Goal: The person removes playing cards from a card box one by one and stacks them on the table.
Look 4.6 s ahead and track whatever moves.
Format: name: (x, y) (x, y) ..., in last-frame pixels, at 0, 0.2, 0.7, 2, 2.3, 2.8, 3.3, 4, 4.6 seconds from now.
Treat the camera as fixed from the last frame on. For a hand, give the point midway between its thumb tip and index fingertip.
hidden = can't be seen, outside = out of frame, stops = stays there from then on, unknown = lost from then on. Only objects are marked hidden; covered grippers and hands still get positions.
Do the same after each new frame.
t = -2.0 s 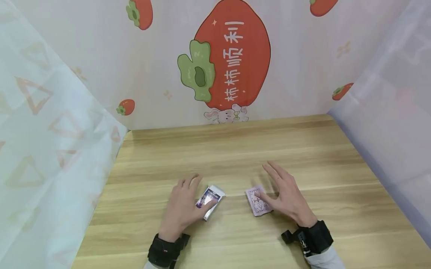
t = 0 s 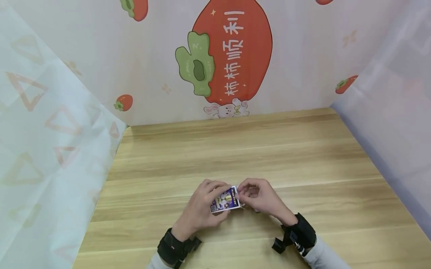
purple and white card box: (225, 200) (225, 199) (225, 198) (220, 192) (220, 192) (220, 192) (219, 191) (220, 192) (221, 198)
pink-backed playing card: hidden hidden (239, 194) (252, 181) (258, 182) (259, 192) (257, 195) (260, 205) (260, 205)
left hand: (227, 201) (227, 201) (226, 199) (221, 194) (220, 193) (220, 193) (219, 193) (220, 194) (222, 199)
right hand: (235, 197) (235, 197) (237, 194) (257, 173) (261, 173) (256, 179) (254, 182) (255, 183) (235, 191)

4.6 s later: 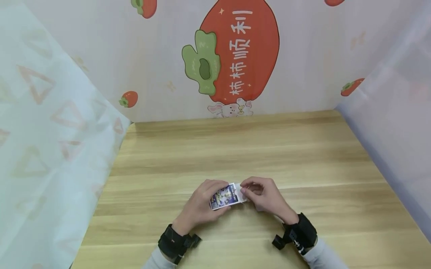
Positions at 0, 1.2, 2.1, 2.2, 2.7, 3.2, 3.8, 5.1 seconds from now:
pink-backed playing card: hidden hidden (244, 192) (245, 191) (253, 184) (265, 185) (265, 196) (265, 205)
right hand: (238, 191) (237, 198) (246, 188) (248, 186) (259, 179) (267, 175) (263, 181) (247, 189)

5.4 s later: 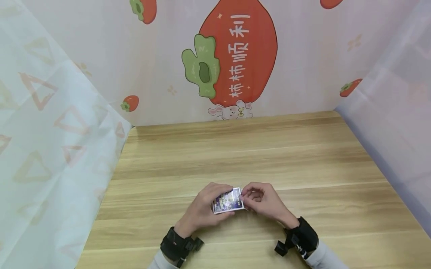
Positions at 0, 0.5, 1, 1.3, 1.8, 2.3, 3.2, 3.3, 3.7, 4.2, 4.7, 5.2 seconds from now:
pink-backed playing card: hidden hidden (242, 196) (243, 194) (248, 188) (256, 186) (263, 195) (264, 196) (264, 196) (264, 201) stops
right hand: (239, 200) (239, 198) (242, 196) (245, 194) (256, 185) (262, 180) (262, 182) (262, 183) (261, 183) (261, 184) (257, 183) (246, 187)

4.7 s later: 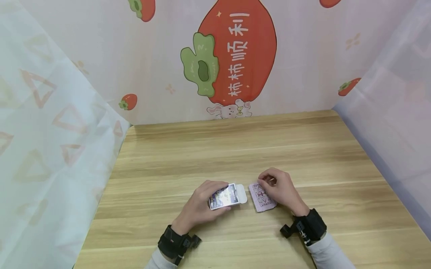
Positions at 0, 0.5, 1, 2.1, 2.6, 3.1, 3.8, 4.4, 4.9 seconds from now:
pink-backed playing card: hidden hidden hidden hidden (245, 196) (247, 190) (255, 183) (261, 189) (263, 195)
right hand: (256, 182) (245, 186) (239, 194) (239, 198) (245, 194) (252, 186) (261, 179) (263, 178) (261, 181)

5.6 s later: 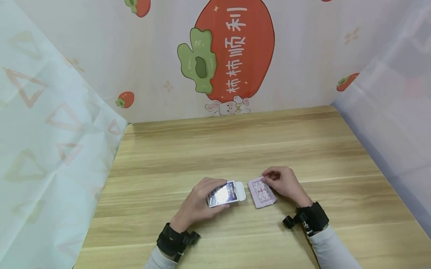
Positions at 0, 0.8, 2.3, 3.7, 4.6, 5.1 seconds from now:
pink-backed playing card: hidden hidden (238, 193) (245, 183) (259, 185) (261, 191)
right hand: (261, 179) (252, 180) (236, 193) (255, 182) (261, 175) (259, 177)

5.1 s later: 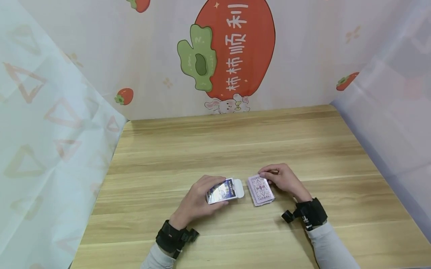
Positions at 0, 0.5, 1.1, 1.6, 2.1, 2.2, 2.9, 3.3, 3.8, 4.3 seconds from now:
purple and white card box: (221, 191) (220, 191) (221, 191) (220, 191) (221, 193) (222, 194) (222, 195) (222, 194) (217, 189) (212, 187)
pink-backed playing card: hidden hidden hidden hidden hidden hidden hidden (237, 192) (239, 183) (250, 178)
left hand: (223, 193) (222, 192) (222, 192) (222, 193) (224, 195) (224, 195) (225, 198) (223, 196) (218, 191) (214, 188)
right hand: (258, 175) (257, 176) (257, 177) (251, 177) (238, 187) (237, 188) (233, 195) (234, 193) (244, 183) (256, 172)

